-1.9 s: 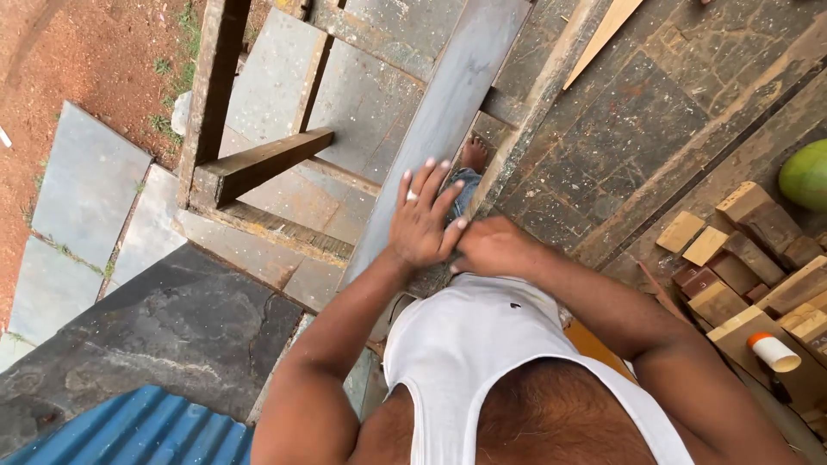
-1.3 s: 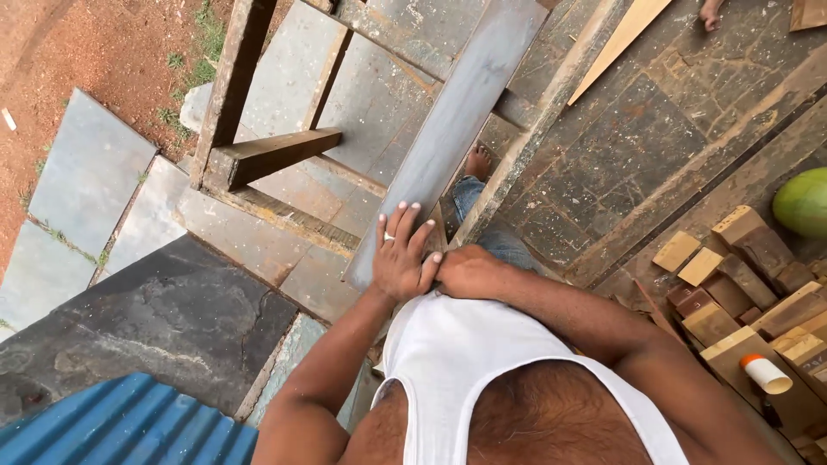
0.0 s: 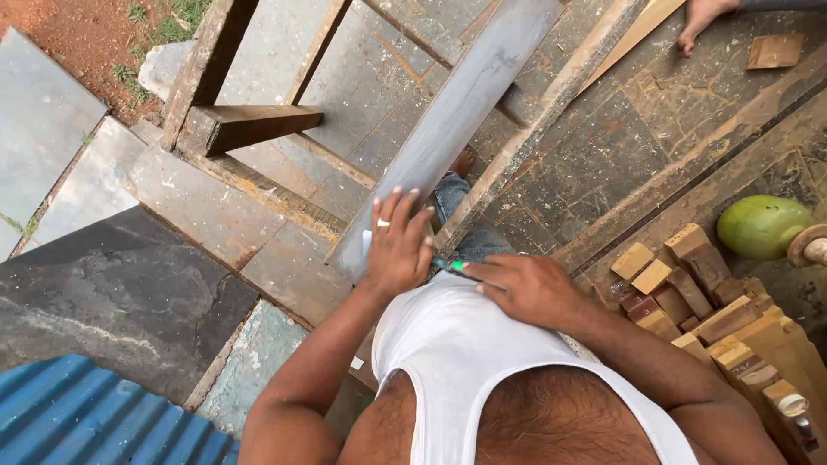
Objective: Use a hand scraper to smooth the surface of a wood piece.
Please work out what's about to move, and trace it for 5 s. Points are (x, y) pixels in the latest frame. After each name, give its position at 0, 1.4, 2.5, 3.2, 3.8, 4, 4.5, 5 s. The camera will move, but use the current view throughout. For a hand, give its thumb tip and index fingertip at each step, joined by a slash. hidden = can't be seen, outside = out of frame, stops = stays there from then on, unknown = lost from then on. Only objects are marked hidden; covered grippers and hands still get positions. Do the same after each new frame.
metal hand scraper with green and black handle: (429, 261) (423, 248) (548, 121) (552, 102) (535, 122) (531, 145) (504, 164) (424, 269)
left hand: (426, 239)/(429, 209) (418, 228)/(420, 196) (543, 94)/(560, 50) (546, 75)/(564, 26) (527, 89)/(547, 46) (554, 121)/(576, 95) (529, 123)/(525, 73) (443, 239)/(432, 199)
right hand: (478, 293)/(467, 271) (475, 266)/(465, 245) (598, 148)/(594, 127) (604, 133)/(601, 111) (586, 149)/(580, 128) (562, 173)/(580, 152) (522, 188)/(511, 149) (433, 282)/(427, 260)

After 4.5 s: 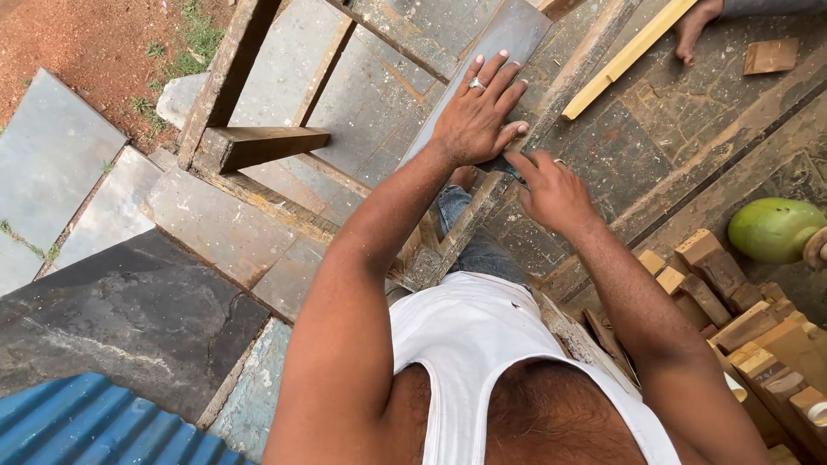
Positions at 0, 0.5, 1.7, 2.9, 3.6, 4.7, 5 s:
metal hand scraper with green and black handle: (504, 168) (431, 271) (500, 190) (540, 153) (525, 182) (495, 163) (519, 155)
left hand: (526, 127)/(519, 81) (449, 242)/(436, 204) (527, 150)/(527, 103) (559, 114)/(562, 62) (526, 157)/(537, 128) (489, 140)/(499, 110) (509, 135)/(523, 99)
right hand: (523, 190)/(511, 153) (440, 285)/(434, 264) (494, 215)/(498, 191) (549, 180)/(550, 127) (569, 218)/(560, 190) (540, 184)/(533, 169) (569, 174)/(562, 156)

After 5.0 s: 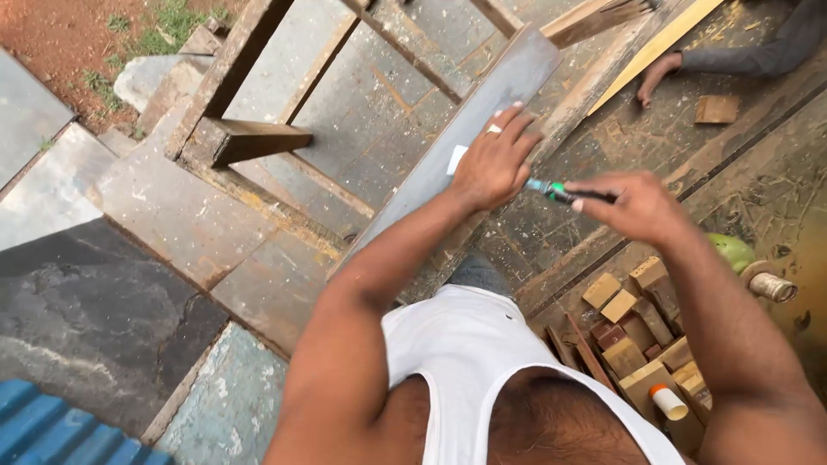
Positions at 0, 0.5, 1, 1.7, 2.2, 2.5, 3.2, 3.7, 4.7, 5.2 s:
metal hand scraper with green and black handle: (529, 183) (565, 133) (474, 224) (484, 219) (447, 272) (517, 187) (509, 184) (450, 265) (507, 207) (529, 191)
left hand: (521, 163)/(537, 130) (557, 108)/(578, 80) (467, 204)/(479, 177) (476, 202)/(495, 169) (440, 256)/(456, 223) (507, 165)/(532, 139) (537, 148)/(537, 108) (479, 240)/(471, 189) (540, 171)/(540, 122) (461, 245)/(456, 202)
right hand: (575, 207)/(569, 189) (611, 160)/(607, 144) (518, 247)/(512, 234) (527, 243)/(519, 228) (487, 298)/(480, 282) (562, 216)/(555, 194) (534, 213)/(547, 192) (449, 282)/(453, 266) (497, 230)/(506, 216) (446, 295)/(439, 269)

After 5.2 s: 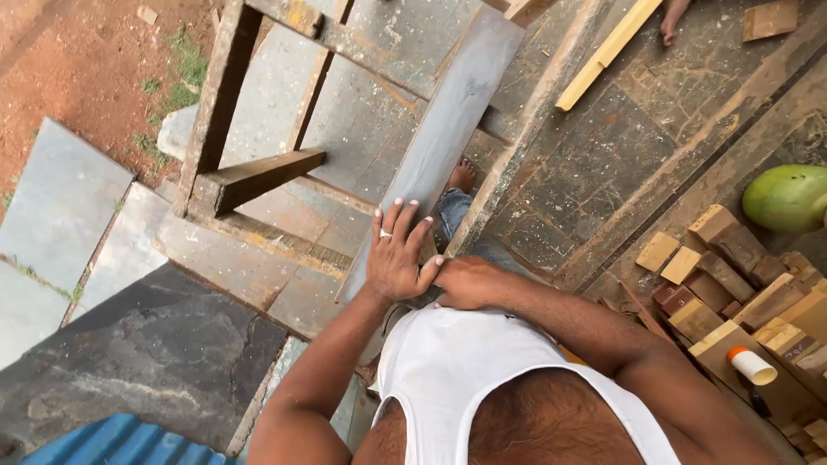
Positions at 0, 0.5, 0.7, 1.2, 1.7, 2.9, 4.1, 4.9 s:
metal hand scraper with green and black handle: (500, 184) (520, 163) (518, 180) (451, 262) (512, 147) (473, 203) (435, 270) (476, 201)
left hand: (439, 254)/(426, 213) (546, 127)/(546, 81) (526, 157)/(530, 118) (443, 242)/(452, 214) (509, 113)/(516, 86) (463, 177)/(472, 154) (427, 239)/(436, 217) (467, 174)/(478, 149)
right hand: (441, 302)/(432, 277) (560, 198)/(570, 187) (574, 209)/(575, 188) (498, 290)/(481, 275) (560, 172)/(552, 151) (519, 222)/(508, 211) (484, 287)/(473, 275) (521, 226)/(513, 214)

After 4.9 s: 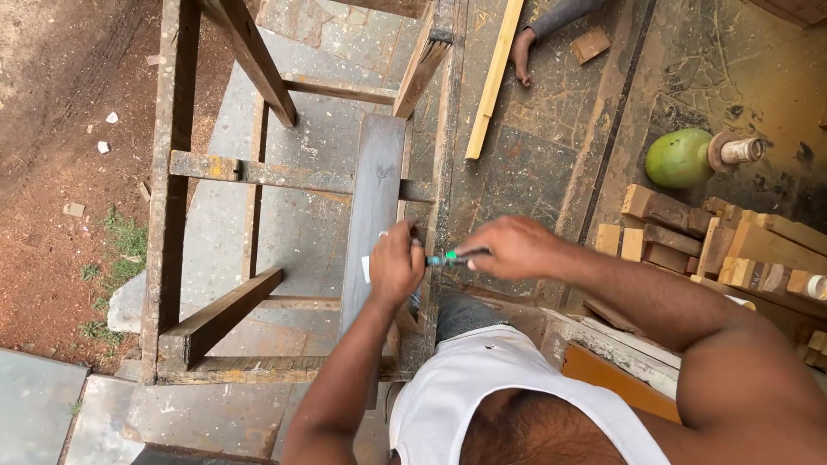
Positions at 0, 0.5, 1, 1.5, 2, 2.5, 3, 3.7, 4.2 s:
metal hand scraper with green and black handle: (428, 261) (427, 249) (524, 313) (656, 456) (545, 402) (533, 383) (540, 378) (546, 373) (562, 398)
left hand: (412, 242)/(413, 220) (406, 325)/(384, 316) (408, 392)/(379, 392) (426, 398)/(412, 419) (498, 460)/(486, 457) (518, 450)/(527, 458) (524, 440)/(534, 449) (526, 431)/(547, 419) (520, 427)/(548, 402)
right hand: (471, 267)/(461, 260) (477, 282)/(456, 255) (516, 347)/(516, 337) outside/(609, 449) (545, 425)/(546, 411) (538, 410)/(553, 395) (548, 404)/(561, 390) (553, 400)/(562, 380) (553, 399)/(564, 382)

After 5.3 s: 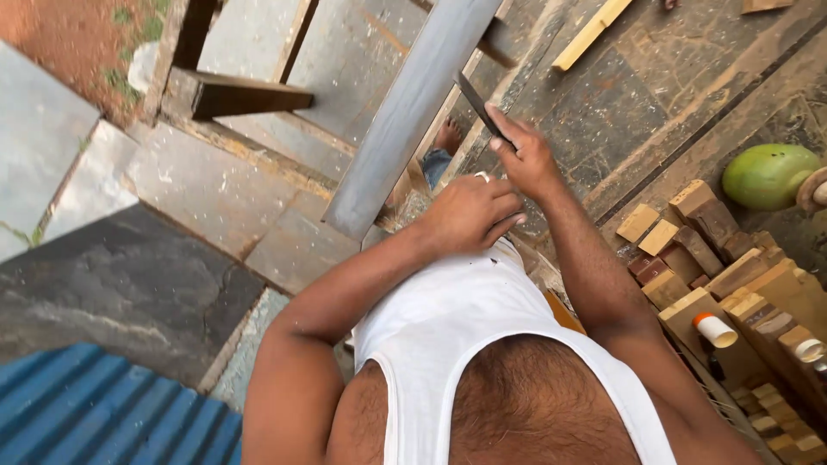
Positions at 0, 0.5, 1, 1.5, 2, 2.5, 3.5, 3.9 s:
metal hand scraper with green and black handle: (488, 119) (472, 115) (493, 118) (456, 164) (477, 139) (500, 113) (485, 119) (464, 171)
left hand: (520, 222)/(510, 213) (496, 75)/(502, 50) (526, 90)/(520, 37) (479, 135)/(473, 92) (456, 176)/(449, 133) (530, 80)/(537, 27) (514, 80)/(516, 34) (479, 137)/(479, 94)
right hand: (490, 140)/(490, 103) (482, 131)/(474, 118) (480, 132)/(484, 115) (443, 179)/(447, 173) (423, 233)/(425, 208) (479, 144)/(487, 125) (469, 151)/(475, 129) (454, 194)/(454, 163)

